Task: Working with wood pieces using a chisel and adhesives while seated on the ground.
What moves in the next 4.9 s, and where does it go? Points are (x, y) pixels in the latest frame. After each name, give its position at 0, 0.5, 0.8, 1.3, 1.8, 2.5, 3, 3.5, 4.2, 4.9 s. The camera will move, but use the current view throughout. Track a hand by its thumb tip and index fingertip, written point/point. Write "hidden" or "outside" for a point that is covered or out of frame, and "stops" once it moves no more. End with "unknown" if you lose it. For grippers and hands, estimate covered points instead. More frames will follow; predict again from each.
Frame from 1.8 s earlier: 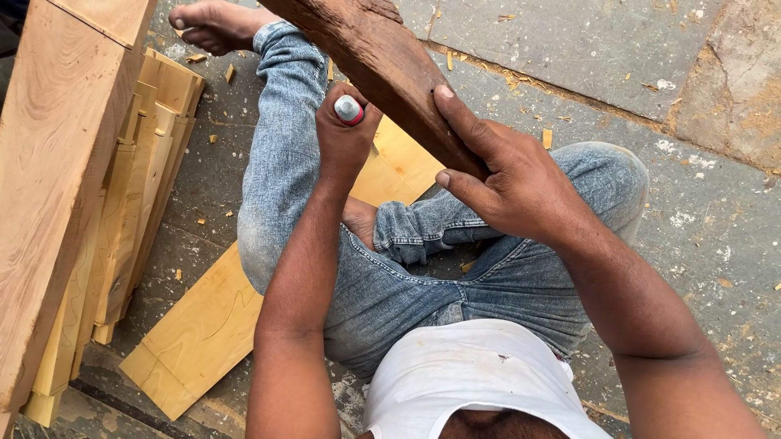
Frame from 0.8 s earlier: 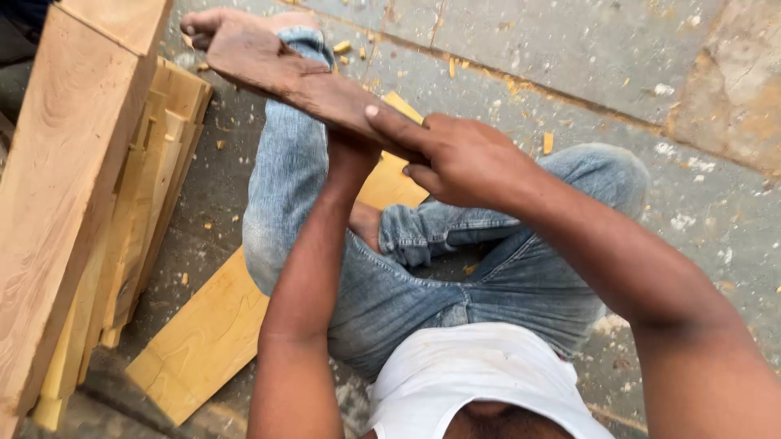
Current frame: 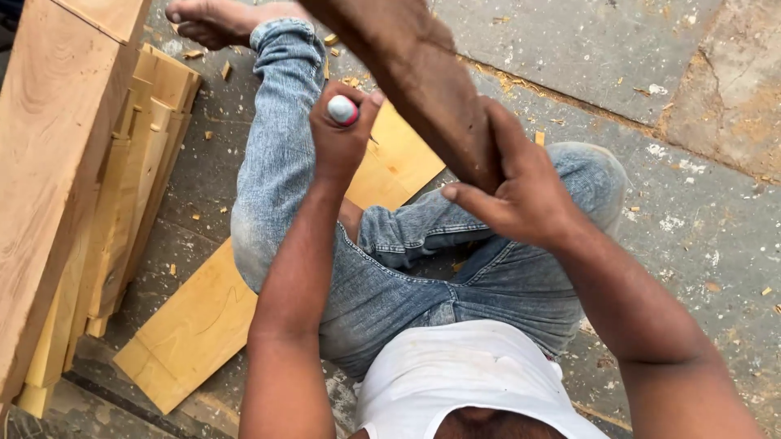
dark wooden club mallet: (409, 67) (413, 69) (414, 70) (414, 71) (416, 71) (335, 49) (300, 84) (328, 88) (402, 71) (411, 72)
chisel with pink and blue handle: (344, 112) (355, 115) (355, 118) (355, 118) (355, 119) (359, 121) hidden hidden (366, 119) (367, 122)
left hand: (377, 94)/(362, 108) (388, 103)/(372, 116) (388, 105)/(371, 118) (388, 106)/(373, 119) (388, 105)/(373, 118) (381, 114)/(376, 119) (379, 108)/(371, 95) (380, 113)/(373, 100) (399, 107)/(383, 120) (400, 108)/(382, 123)
right hand: (449, 191)/(481, 96) (457, 194)/(487, 101) (460, 193)/(487, 97) (459, 193)/(487, 94) (460, 194)/(488, 95) (423, 183)/(422, 60) (403, 168)/(354, 100) (415, 180)/(381, 108) (453, 178)/(461, 83) (456, 179)/(471, 83)

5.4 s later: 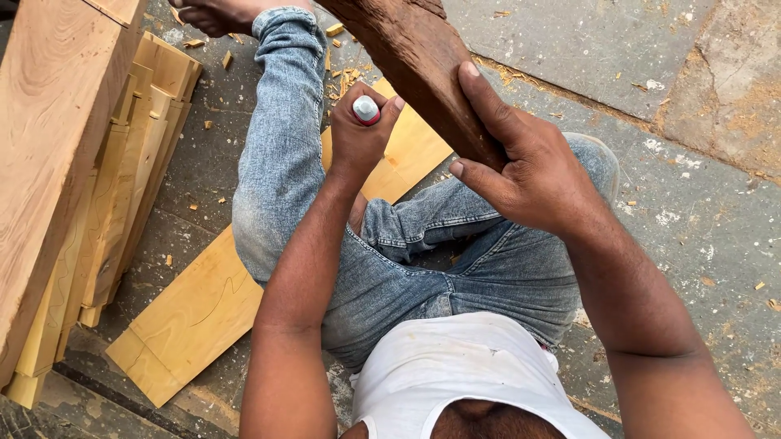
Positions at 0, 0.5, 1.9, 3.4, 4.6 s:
dark wooden club mallet: (405, 51) (402, 37) (393, 54) (384, 44) (390, 42)
chisel with pink and blue handle: (366, 111) (367, 113) (375, 114) (379, 122) (382, 124)
left hand: (398, 99)/(382, 113) (396, 104)/(382, 116) (404, 106)/(391, 114) (405, 116)/(399, 109) (406, 118)/(401, 115)
right hand: (455, 172)/(471, 64) (452, 172)/(465, 33) (453, 180)/(462, 79) (454, 180)/(468, 63) (458, 187)/(474, 65)

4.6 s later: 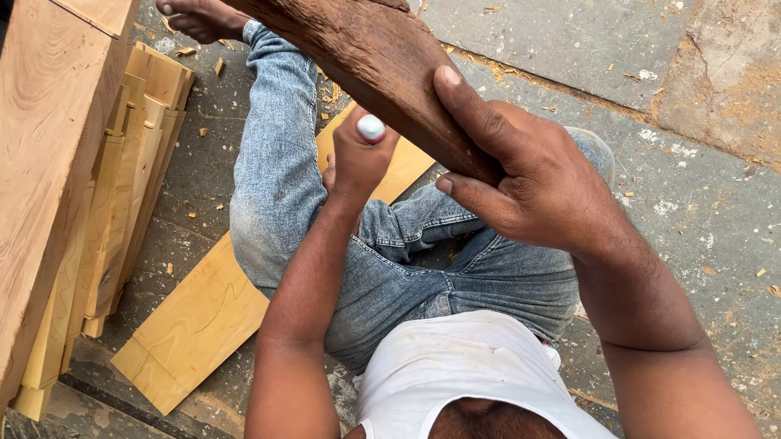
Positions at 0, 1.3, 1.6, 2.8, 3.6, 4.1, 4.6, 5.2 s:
dark wooden club mallet: (364, 51) (318, 93) (276, 61) (368, 68) (322, 60) (334, 106) (366, 77) (384, 74)
chisel with pink and blue handle: (371, 129) hidden hidden (370, 128) (375, 140) (364, 126) (355, 114) (382, 139)
left hand: (395, 122)/(390, 119) (398, 122)/(389, 108) (393, 126)/(388, 117) (398, 120)/(385, 129) (402, 133)/(397, 127) (399, 137)/(390, 145) (383, 106)/(376, 95) (414, 127)/(400, 135)
right hand: (443, 191)/(446, 70) (411, 180)/(375, 104) (413, 183)/(376, 98) (447, 191)/(447, 91) (437, 193)/(415, 94) (426, 189)/(396, 113) (449, 197)/(437, 109) (458, 193)/(460, 96)

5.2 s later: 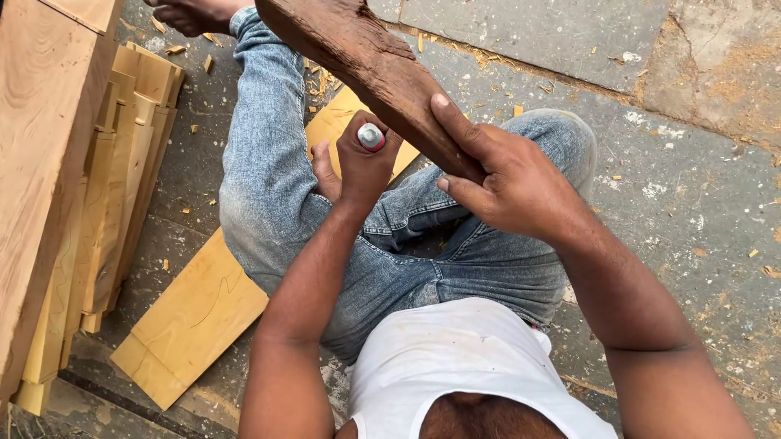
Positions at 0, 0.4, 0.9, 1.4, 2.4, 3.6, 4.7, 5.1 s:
dark wooden club mallet: (364, 71) (361, 71) (330, 72) (323, 105) (350, 76) (393, 52) (415, 61) (415, 61)
chisel with pink and blue handle: (371, 138) (373, 140) (375, 146) (375, 146) (375, 148) (343, 137) (391, 112) (367, 126)
flat yellow wooden plank: (222, 287) (222, 287) (222, 287) (222, 287) (222, 287) (222, 287) (222, 287) (192, 284)
left hand: (402, 125)/(388, 133) (403, 128)/(389, 136) (404, 135)/(402, 130) (389, 141)/(383, 128) (402, 135)/(395, 134) (346, 123)/(352, 123) (171, 266)/(139, 266) (222, 297)/(219, 289)
right hand: (445, 189)/(440, 90) (445, 192)/(439, 94) (437, 194)/(413, 98) (421, 190)/(388, 120) (446, 201)/(438, 102) (450, 145)/(446, 62) (378, 134)/(385, 117) (362, 153)/(370, 133)

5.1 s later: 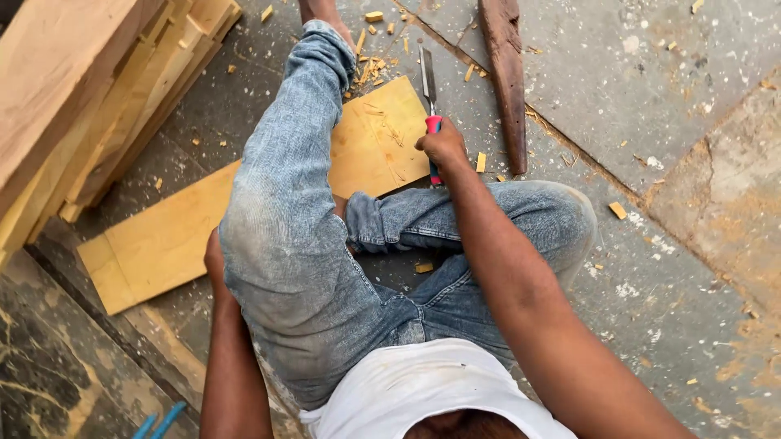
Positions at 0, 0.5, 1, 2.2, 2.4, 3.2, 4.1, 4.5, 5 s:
chisel with pink and blue handle: (433, 122) (458, 106) (467, 118) (456, 123) (457, 122) (391, 153) (302, 188) (293, 187) (289, 184)
flat yellow wooden plank: (220, 213) (231, 203) (233, 224) (329, 185) (334, 185) (188, 258) (212, 225) (199, 234) (210, 213)
left hand: (231, 231)/(229, 222) (233, 222)/(240, 216) (249, 223)/(263, 221) (257, 155)/(261, 162) (252, 154)/(251, 157) (405, 212)/(416, 177) (364, 184)/(321, 162) (356, 181)/(319, 160) (351, 178)/(315, 156)
right hand: (418, 145)/(433, 129) (436, 128)/(446, 113) (447, 139)/(459, 126) (435, 142)/(446, 133) (434, 142)/(443, 128) (416, 147)/(407, 136) (440, 104)/(450, 96) (438, 122)/(438, 119) (350, 198)/(348, 182)

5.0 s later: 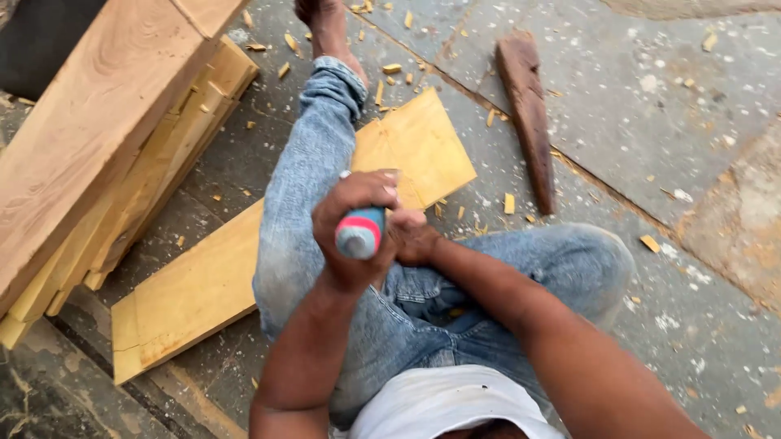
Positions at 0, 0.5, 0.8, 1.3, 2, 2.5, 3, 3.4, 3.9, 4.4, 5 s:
dark wooden club mallet: (528, 112) (528, 112) (528, 112) (528, 112) (528, 112) (506, 123) (515, 112) (512, 112) (509, 112) (482, 80) (448, 79)
chisel with pink and blue handle: (361, 227) (340, 203) (344, 209) (332, 214) (267, 255) (360, 112) (401, 126) (394, 127) (391, 125) (397, 121) (395, 130)
flat yellow wooden plank: (242, 259) (243, 236) (256, 235) (258, 276) (202, 319) (276, 254) stops
left hand: (420, 216)/(386, 199) (399, 206)/(360, 182) (401, 193)/(362, 181) (386, 190)/(352, 185) (345, 262)/(311, 239) (401, 114)/(381, 105) (436, 128)/(410, 125) (428, 127)/(407, 124) (426, 126)/(404, 123) (426, 119)/(406, 122) (422, 127)/(406, 128)
right hand: (378, 233)/(373, 217) (450, 130)/(457, 116) (469, 129)/(446, 131) (447, 192)/(470, 163) (440, 207)/(451, 184) (508, 171)/(543, 138) (513, 144)/(538, 142) (511, 146)/(535, 143) (510, 150)/(533, 146) (485, 132)/(527, 32) (416, 168)/(394, 95)

